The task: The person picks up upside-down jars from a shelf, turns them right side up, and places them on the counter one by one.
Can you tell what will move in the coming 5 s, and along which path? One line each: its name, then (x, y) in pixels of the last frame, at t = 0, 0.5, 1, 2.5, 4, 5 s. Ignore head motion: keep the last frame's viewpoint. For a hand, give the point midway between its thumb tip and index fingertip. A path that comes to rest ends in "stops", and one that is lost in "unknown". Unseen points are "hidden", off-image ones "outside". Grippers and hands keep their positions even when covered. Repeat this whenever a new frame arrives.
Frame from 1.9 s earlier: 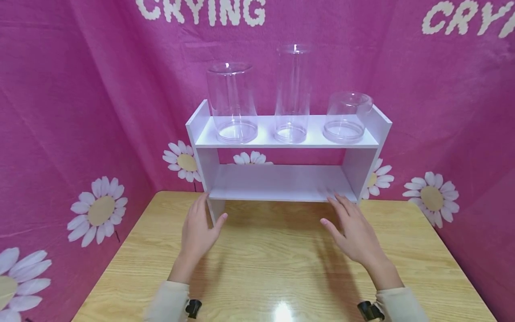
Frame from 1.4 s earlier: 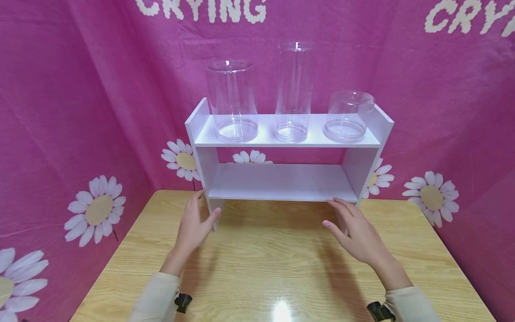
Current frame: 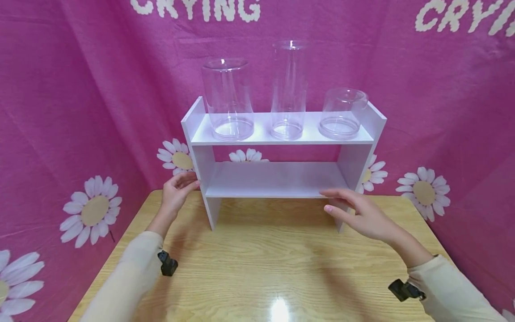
right hand: (323, 200) (331, 184) (334, 170) (360, 93) (344, 98) (343, 98)

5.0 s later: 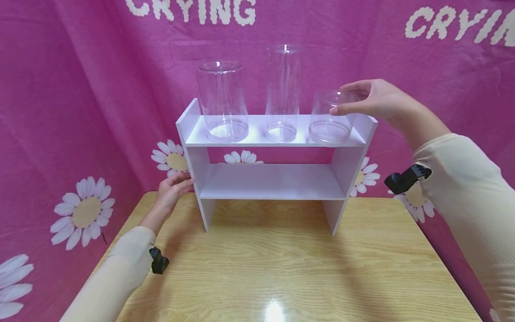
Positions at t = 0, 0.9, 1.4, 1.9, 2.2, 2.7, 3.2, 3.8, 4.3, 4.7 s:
short clear plastic jar: (333, 116) (318, 146) (315, 162) (311, 180) (309, 190) (303, 206) (294, 220) (281, 226) (275, 226) (271, 228)
left hand: (200, 176) (200, 176) (200, 177) (198, 186) (197, 195) (214, 209) (239, 217) (262, 224) (267, 227) (263, 229)
right hand: (336, 101) (321, 132) (318, 148) (316, 167) (317, 178) (312, 193) (304, 206) (294, 211) (288, 211) (287, 216)

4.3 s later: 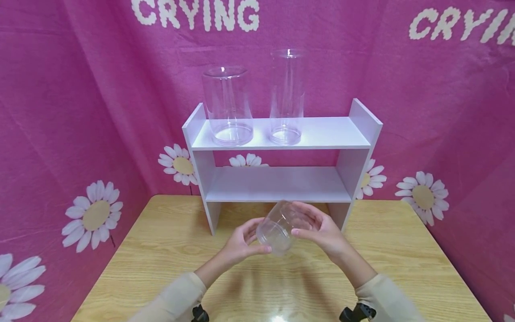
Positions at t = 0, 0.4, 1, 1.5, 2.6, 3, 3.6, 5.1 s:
short clear plastic jar: (280, 228) (275, 230) (270, 233) (274, 245) (292, 251) (302, 253) (310, 255) (326, 257)
left hand: (272, 229) (269, 231) (264, 233) (269, 240) (245, 227) (222, 211) (205, 191) (206, 181)
right hand: (293, 214) (292, 219) (285, 225) (280, 241) (297, 246) (306, 250) (315, 252) (330, 255)

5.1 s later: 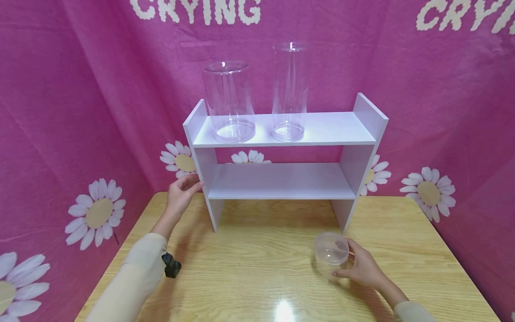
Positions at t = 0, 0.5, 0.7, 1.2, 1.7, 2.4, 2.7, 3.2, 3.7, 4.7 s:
right hand: (334, 252) (334, 254) (337, 252) (338, 236) (328, 221) (322, 190) (319, 172) (319, 141) (320, 98) (297, 55)

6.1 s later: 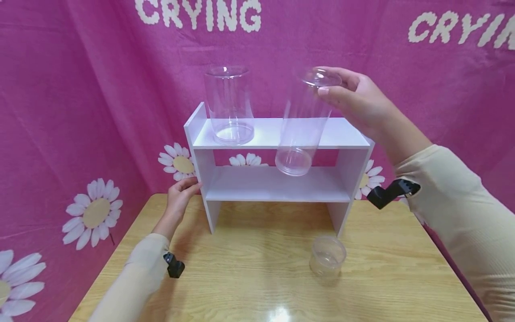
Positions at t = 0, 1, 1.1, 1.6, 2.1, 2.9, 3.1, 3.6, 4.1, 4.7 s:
tall narrow clear plastic jar: (307, 123) (298, 192) (298, 196) (299, 215) (289, 231) (281, 229) (281, 227) (278, 222) (277, 226) (280, 230)
left hand: (206, 180) (206, 180) (205, 182) (198, 196) (225, 218) (272, 236) (276, 239) (269, 236) (265, 236) (264, 231)
right hand: (317, 85) (309, 159) (309, 163) (309, 181) (298, 197) (294, 193) (294, 191) (301, 187) (286, 220) (290, 224)

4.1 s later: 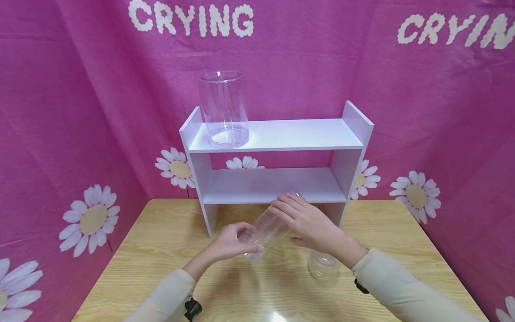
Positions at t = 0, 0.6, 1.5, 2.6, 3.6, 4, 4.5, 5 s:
tall narrow clear plastic jar: (274, 227) (277, 231) (270, 232) (270, 244) (283, 248) (288, 248) stops
left hand: (262, 237) (261, 232) (256, 217) (267, 228) (211, 199) (197, 189) (201, 185) (201, 183)
right hand: (283, 221) (287, 225) (281, 235) (272, 237) (286, 238) (291, 238) stops

